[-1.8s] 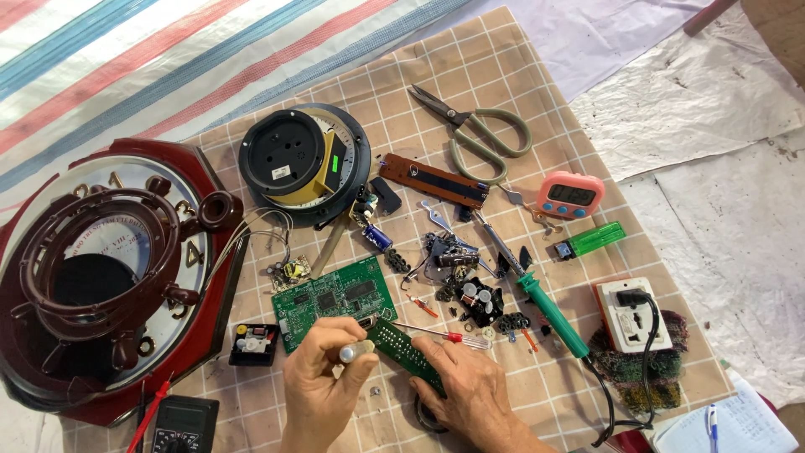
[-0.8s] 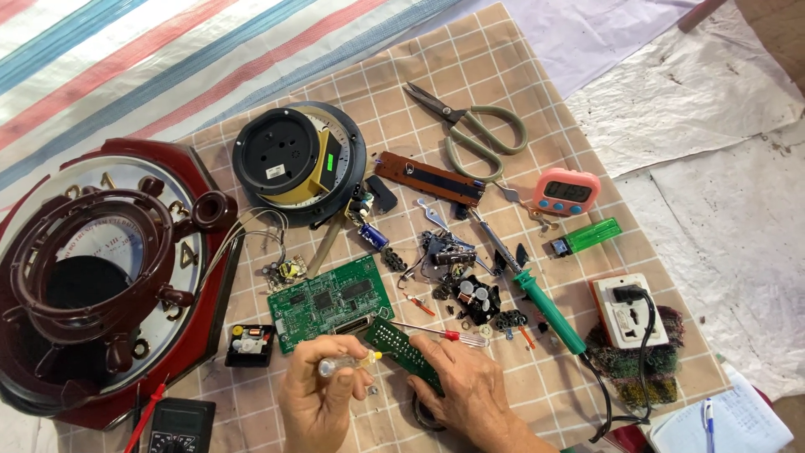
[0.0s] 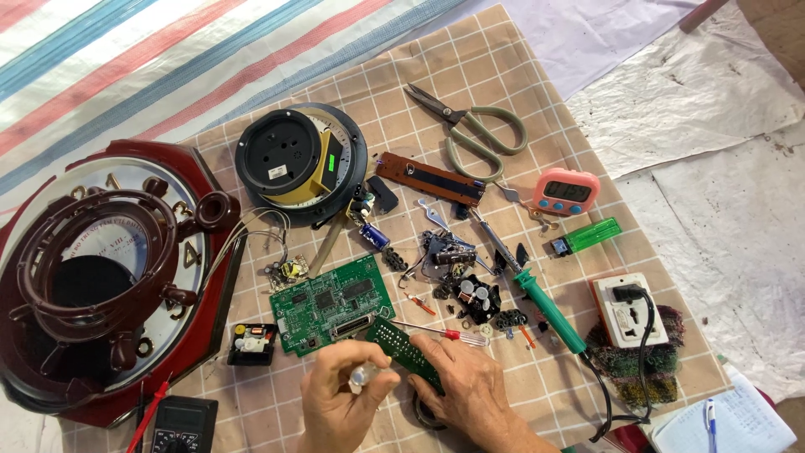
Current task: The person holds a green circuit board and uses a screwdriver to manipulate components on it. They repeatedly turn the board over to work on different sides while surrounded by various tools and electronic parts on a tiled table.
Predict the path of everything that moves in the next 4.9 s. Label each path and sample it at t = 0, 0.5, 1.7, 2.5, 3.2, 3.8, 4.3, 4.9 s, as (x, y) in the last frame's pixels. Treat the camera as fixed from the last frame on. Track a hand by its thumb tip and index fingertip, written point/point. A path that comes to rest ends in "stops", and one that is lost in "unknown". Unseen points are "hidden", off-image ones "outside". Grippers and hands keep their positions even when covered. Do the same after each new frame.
left hand: (392, 377)/(375, 356) (383, 376)/(367, 350) (363, 375)/(378, 357) (388, 379)/(372, 356) (361, 377)/(382, 353) (361, 373)/(381, 356) (357, 374)/(376, 350) (371, 379)/(372, 359)

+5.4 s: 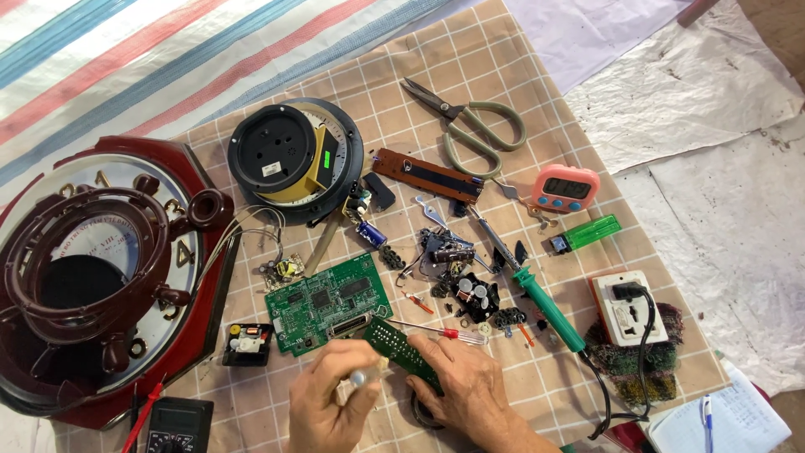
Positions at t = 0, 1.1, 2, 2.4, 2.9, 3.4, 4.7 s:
small narrow green circuit board: (404, 352) (408, 353) (398, 357) (403, 349) (402, 351) (389, 389) (344, 320)
clear and yellow screwdriver: (366, 374) (397, 361) stops
left hand: (376, 383)/(372, 364) (367, 347)/(374, 340) (365, 346)/(355, 343) (373, 341)/(368, 339) (370, 343)/(373, 350) (356, 352)/(407, 356) (328, 350)/(336, 307)
right hand: (408, 375)/(411, 339) (417, 382)/(425, 337) (409, 380)/(412, 355) (411, 381)/(409, 367) (410, 381)/(411, 375) (413, 414)/(392, 386) (354, 337)/(347, 338)

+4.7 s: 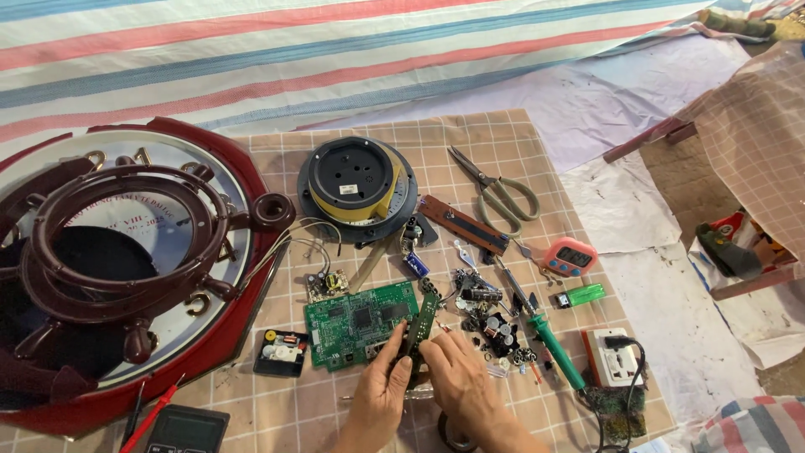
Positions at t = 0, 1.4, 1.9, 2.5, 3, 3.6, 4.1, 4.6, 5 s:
small narrow green circuit board: (419, 335) (426, 343) (430, 340) (436, 354) (430, 345) (434, 350) (433, 348) (439, 339) (437, 346)
left hand: (410, 359)/(402, 323) (426, 373)/(402, 330) (427, 371)/(410, 330) (422, 345)/(428, 337) (431, 369)/(421, 331) (439, 379)/(425, 338) (438, 379)/(425, 335) (430, 373)/(418, 333) (438, 381)/(423, 336)
right hand: (429, 350)/(423, 351) (448, 350)/(448, 348) (444, 355)/(443, 357) (432, 356)/(425, 341) (440, 356)/(435, 356) (442, 356)/(440, 343) (443, 358)/(452, 334) (445, 370)/(440, 363) (444, 362)/(435, 357)

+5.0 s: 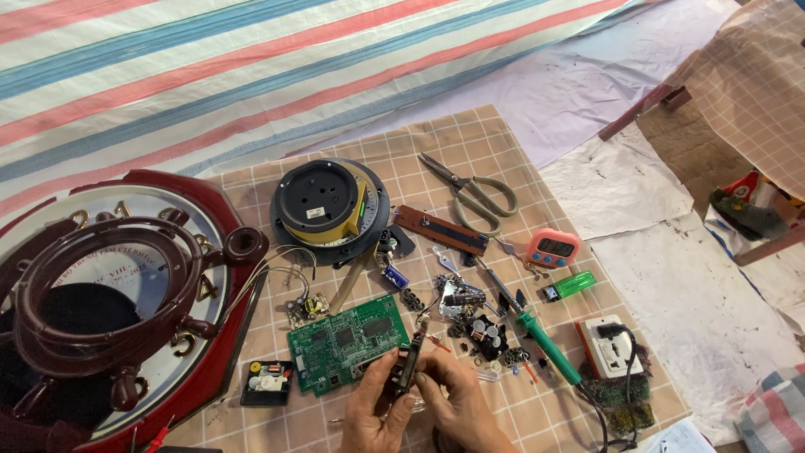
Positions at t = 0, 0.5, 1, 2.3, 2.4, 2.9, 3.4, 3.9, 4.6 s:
small narrow green circuit board: (409, 360) (426, 376) (410, 361) (419, 353) (419, 355) (418, 356) (418, 356) (402, 355) (443, 393)
left hand: (411, 396)/(396, 351) (424, 402)/(413, 365) (413, 394)/(394, 354) (409, 390)/(399, 352) (410, 389)/(399, 352) (411, 394)/(400, 354) (414, 395)/(403, 354) (391, 385)/(387, 343) (400, 384)/(418, 363)
right hand: (416, 375)/(408, 371) (423, 380)/(417, 373) (423, 371)/(422, 366) (427, 374)/(426, 372) (426, 376)/(423, 374) (423, 375)/(426, 372) (424, 373)/(427, 372) (440, 368)/(443, 368) (459, 377)/(446, 370)

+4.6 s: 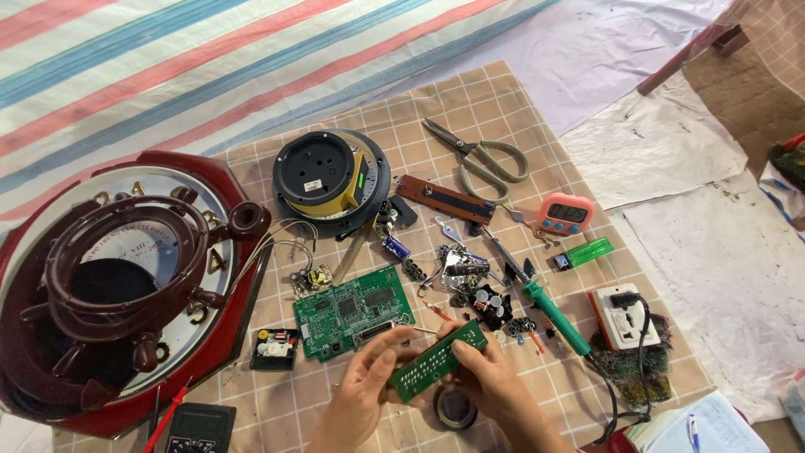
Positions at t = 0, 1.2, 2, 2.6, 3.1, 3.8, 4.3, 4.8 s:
small narrow green circuit board: (436, 361) (437, 356) (440, 348) (447, 343) (439, 346) (443, 339) (442, 343) (441, 346)
left hand: (391, 352)/(413, 332) (416, 354)/(409, 351) (421, 341)/(424, 348) (428, 340)/(422, 331) (408, 342)/(404, 331) (416, 342)/(404, 325) (417, 340)/(409, 330) (424, 343)/(415, 327)
right hand: (453, 345)/(442, 339) (446, 364)/(434, 332) (445, 360)/(455, 326) (453, 355)/(454, 317) (451, 359)/(450, 322) (453, 355)/(452, 317) (450, 357)/(452, 322) (443, 354)/(456, 322)

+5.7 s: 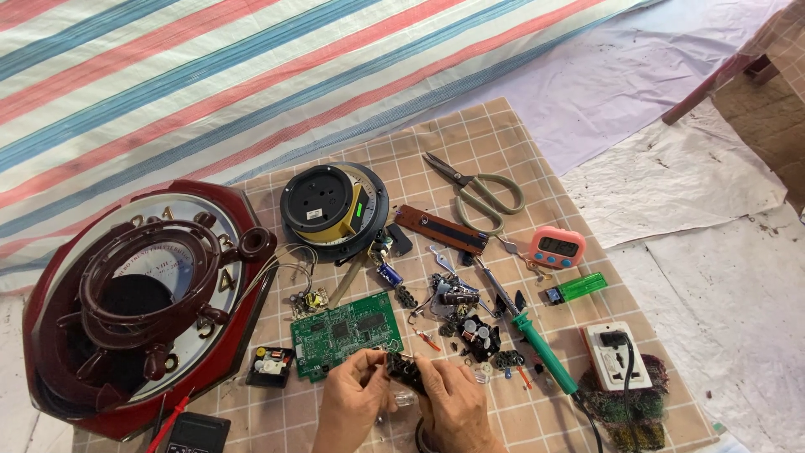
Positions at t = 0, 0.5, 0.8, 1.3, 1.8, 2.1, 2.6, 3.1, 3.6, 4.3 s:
small narrow green circuit board: (406, 374) (403, 376) (414, 373) (420, 375) (424, 371) (424, 366) (406, 402) (330, 376) (371, 388) (377, 385)
clear and yellow screwdriver: (400, 400) (400, 400) (400, 400) (400, 400) (400, 400) (400, 400) (385, 401) (370, 402) (433, 390) (374, 417)
left hand: (394, 364)/(396, 369) (391, 362)/(393, 367) (396, 373)/(395, 375) (398, 369)/(396, 359) (403, 368)/(404, 357) (408, 359)/(406, 352) (394, 394)/(411, 378) (304, 398)/(311, 381) (357, 434)/(360, 395) (361, 423)/(362, 392)
right hand: (421, 377)/(421, 352) (419, 382)/(414, 357) (420, 388)/(417, 351) (425, 382)/(413, 352) (428, 382)/(409, 356) (427, 381)/(423, 343) (421, 411)/(396, 377) (401, 410)/(395, 388) (450, 386)/(450, 378) (393, 425)/(391, 409)

